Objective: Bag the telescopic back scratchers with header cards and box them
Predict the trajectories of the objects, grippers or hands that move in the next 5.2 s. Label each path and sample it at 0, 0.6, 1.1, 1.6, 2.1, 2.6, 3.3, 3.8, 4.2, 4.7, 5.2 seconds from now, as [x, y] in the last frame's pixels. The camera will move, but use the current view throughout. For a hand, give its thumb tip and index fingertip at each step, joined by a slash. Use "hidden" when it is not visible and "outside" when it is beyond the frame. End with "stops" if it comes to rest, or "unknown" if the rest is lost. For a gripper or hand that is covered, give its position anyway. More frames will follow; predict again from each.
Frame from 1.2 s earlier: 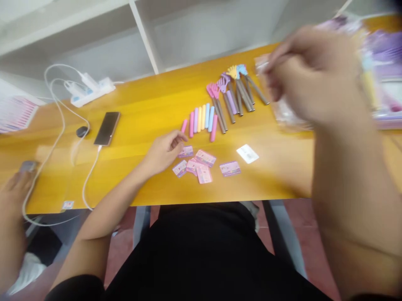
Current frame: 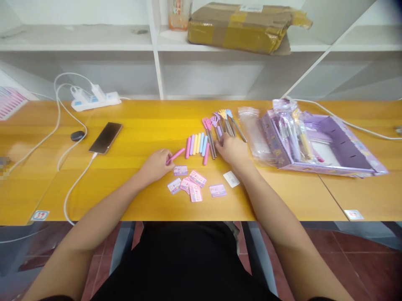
pink handle grip: [177, 155] [181, 159] [183, 151] [186, 153] [188, 155] [189, 155] [189, 157] [191, 158] [187, 161] [189, 162] [190, 163]
pink claw with telescopic metal rod: [211, 136] [211, 135] [226, 117] [232, 134] [233, 135] [232, 135] [231, 136] [230, 139] [220, 144] [218, 147] [217, 149]
left hand: [170, 162]/[169, 162] [174, 163]/[174, 162] [173, 159]/[177, 158] [176, 159]/[177, 159] [177, 161]/[179, 160] [177, 162]/[180, 160] [178, 164]/[180, 163] [181, 164]/[183, 166] [183, 165]/[180, 169] [183, 168]/[183, 169] [184, 169]/[186, 168]
right hand: [218, 140]/[222, 142] [210, 143]/[217, 149] [220, 130]/[222, 138] [220, 131]/[216, 140] [220, 134]/[214, 142] [220, 135]/[214, 143] [216, 138]/[209, 149] [217, 139]/[205, 149] [243, 123]/[220, 136] [228, 133]/[208, 149] [226, 138]/[204, 154]

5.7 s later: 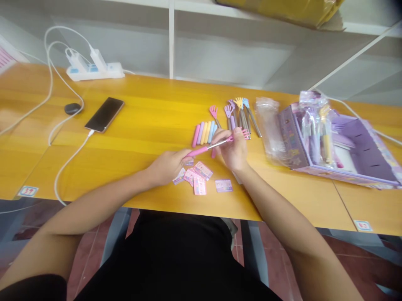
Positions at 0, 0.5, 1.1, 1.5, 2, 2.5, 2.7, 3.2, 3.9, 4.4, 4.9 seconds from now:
pink handle grip: [197, 152] [197, 151] hidden hidden hidden [128, 167] [124, 169] [120, 175] [167, 184] [189, 194] [187, 191]
pink claw with telescopic metal rod: [227, 140] [232, 140] [207, 184] [208, 184] [202, 194] [226, 181] [229, 184] [222, 187] [221, 189] [205, 196] [204, 193]
left hand: [191, 158]/[194, 155] [188, 157]/[181, 169] [189, 186]/[194, 180] [192, 185]/[200, 181] [188, 194]/[195, 190] [130, 170]/[138, 167] [121, 172]/[128, 166] [119, 173]/[122, 172] [166, 185]/[168, 180] [188, 196]/[189, 189] [188, 193]/[183, 191]
right hand: [241, 124]/[217, 146] [237, 152]/[237, 135] [221, 184]/[218, 185] [221, 185]/[217, 188] [216, 194]/[212, 195] [309, 191]/[309, 195] [321, 195]/[326, 202] [312, 200]/[309, 200] [269, 194]/[271, 191] [222, 199]/[215, 195] [218, 196]/[213, 196]

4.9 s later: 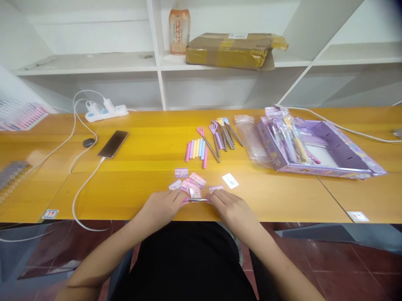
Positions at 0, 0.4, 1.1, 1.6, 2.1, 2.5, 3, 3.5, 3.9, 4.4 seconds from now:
pink handle grip: [185, 200] [158, 189] [119, 187] [130, 190] [182, 186] [182, 186] [177, 188] [125, 190] [131, 187] [153, 191]
pink claw with telescopic metal rod: [200, 200] [200, 188] [213, 190] [215, 189] [195, 185] [197, 185] [198, 188] [212, 191] [220, 192] [210, 190]
left hand: [186, 201]/[182, 201] [156, 188]/[154, 191] [121, 183]/[113, 192] [126, 182]/[127, 190] [173, 186]/[175, 187] [174, 186]/[174, 187] [170, 185]/[169, 190] [123, 179]/[118, 192] [126, 180]/[126, 188] [145, 187]/[147, 192]
right hand: [212, 201]/[209, 202] [243, 191]/[234, 189] [289, 191]/[292, 191] [280, 178]/[292, 190] [210, 177]/[210, 184] [207, 178]/[209, 184] [217, 182]/[218, 188] [286, 183]/[298, 197] [298, 187]/[310, 200] [260, 178]/[271, 191]

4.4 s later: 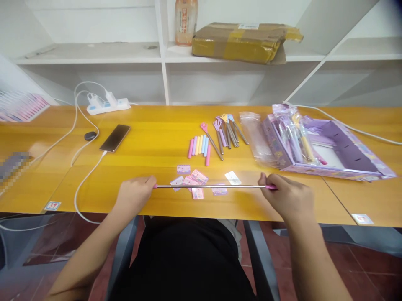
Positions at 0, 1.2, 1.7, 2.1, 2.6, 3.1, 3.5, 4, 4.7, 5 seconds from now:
pink handle grip: [155, 186] [180, 148] [172, 148] [178, 153] [182, 156] hidden hidden hidden [207, 161] [205, 162]
pink claw with telescopic metal rod: [212, 186] [200, 137] [186, 131] [194, 138] [194, 138] [207, 141] [213, 140] [188, 151] [188, 154] [186, 155]
clear plastic bag: hidden [252, 125] [252, 128] [254, 130] [206, 121] [189, 134] [193, 135] [149, 128] [147, 137] [154, 134]
left hand: [146, 182]/[148, 187] [178, 157]/[178, 154] [172, 149]/[174, 145] [178, 155]/[179, 149] [189, 162]/[190, 160] [196, 174]/[195, 175] [200, 175]/[196, 176] [170, 143]/[170, 147] [170, 144]/[169, 147] [180, 152]/[178, 153]
right hand: [265, 176]/[274, 190] [223, 147]/[227, 135] [252, 145]/[266, 142] [256, 144]/[268, 141] [213, 149]/[212, 146] [195, 161]/[192, 157] [202, 156]/[199, 155] [202, 160]/[204, 160] [201, 162]/[206, 163] [197, 164]/[204, 164]

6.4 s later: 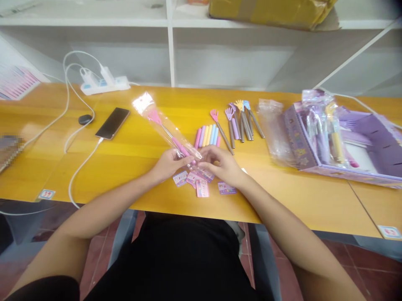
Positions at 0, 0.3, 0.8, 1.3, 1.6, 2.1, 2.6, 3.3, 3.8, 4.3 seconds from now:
pink handle grip: [182, 155] [184, 151] [192, 156] [191, 154] [191, 155] [191, 157] [185, 227] [182, 237] [185, 229] [183, 227]
pink claw with telescopic metal rod: [160, 125] [165, 125] [180, 134] [188, 122] [175, 123] [178, 122] [184, 189] [185, 198] [196, 195] [193, 195]
clear plastic bag: [168, 134] [170, 131] [185, 144] [189, 136] [179, 130] [178, 124] [187, 201] [185, 214] [192, 210] [190, 208]
purple header card: [227, 188] [227, 188] [227, 188] [227, 188] [227, 188] [227, 188] [227, 188] [227, 195] [211, 156] [208, 155]
left hand: [195, 159]/[194, 159] [194, 158]/[192, 159] [201, 168]/[198, 167] [197, 167]/[194, 169] [199, 169]/[197, 169] [200, 171]/[194, 167] [186, 166]/[185, 161] [190, 162]/[187, 178] [201, 165]/[206, 166] [198, 164]/[203, 161]
right hand: [196, 169]/[199, 156] [203, 167]/[200, 166] [200, 165]/[204, 166] [198, 162]/[203, 164] [198, 162]/[204, 162] [200, 164]/[201, 160] [196, 238]/[196, 239] [228, 193]/[233, 195] [221, 168]/[218, 165] [215, 164]/[211, 156]

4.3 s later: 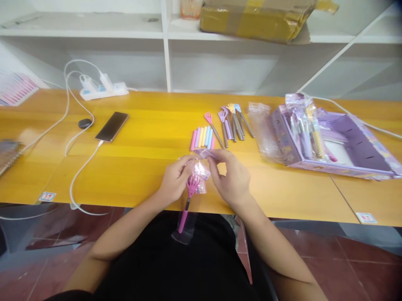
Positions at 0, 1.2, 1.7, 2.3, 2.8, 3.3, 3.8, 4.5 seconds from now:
purple header card: [203, 153] [196, 158] [195, 160] [198, 159] [196, 159] [195, 161] stops
left hand: [195, 161]/[200, 160] [196, 164]/[199, 162] [193, 166]/[192, 150] [194, 169]/[200, 154] [193, 169]/[196, 151] [194, 169]/[199, 156] [199, 175]/[199, 154] [200, 176]/[196, 159]
right hand: [210, 161]/[207, 154] [207, 161]/[199, 155] [212, 154]/[200, 158] [239, 138]/[199, 153] [232, 143]/[199, 151] [222, 154]/[197, 153] [212, 159]/[198, 151] [210, 157]/[204, 161]

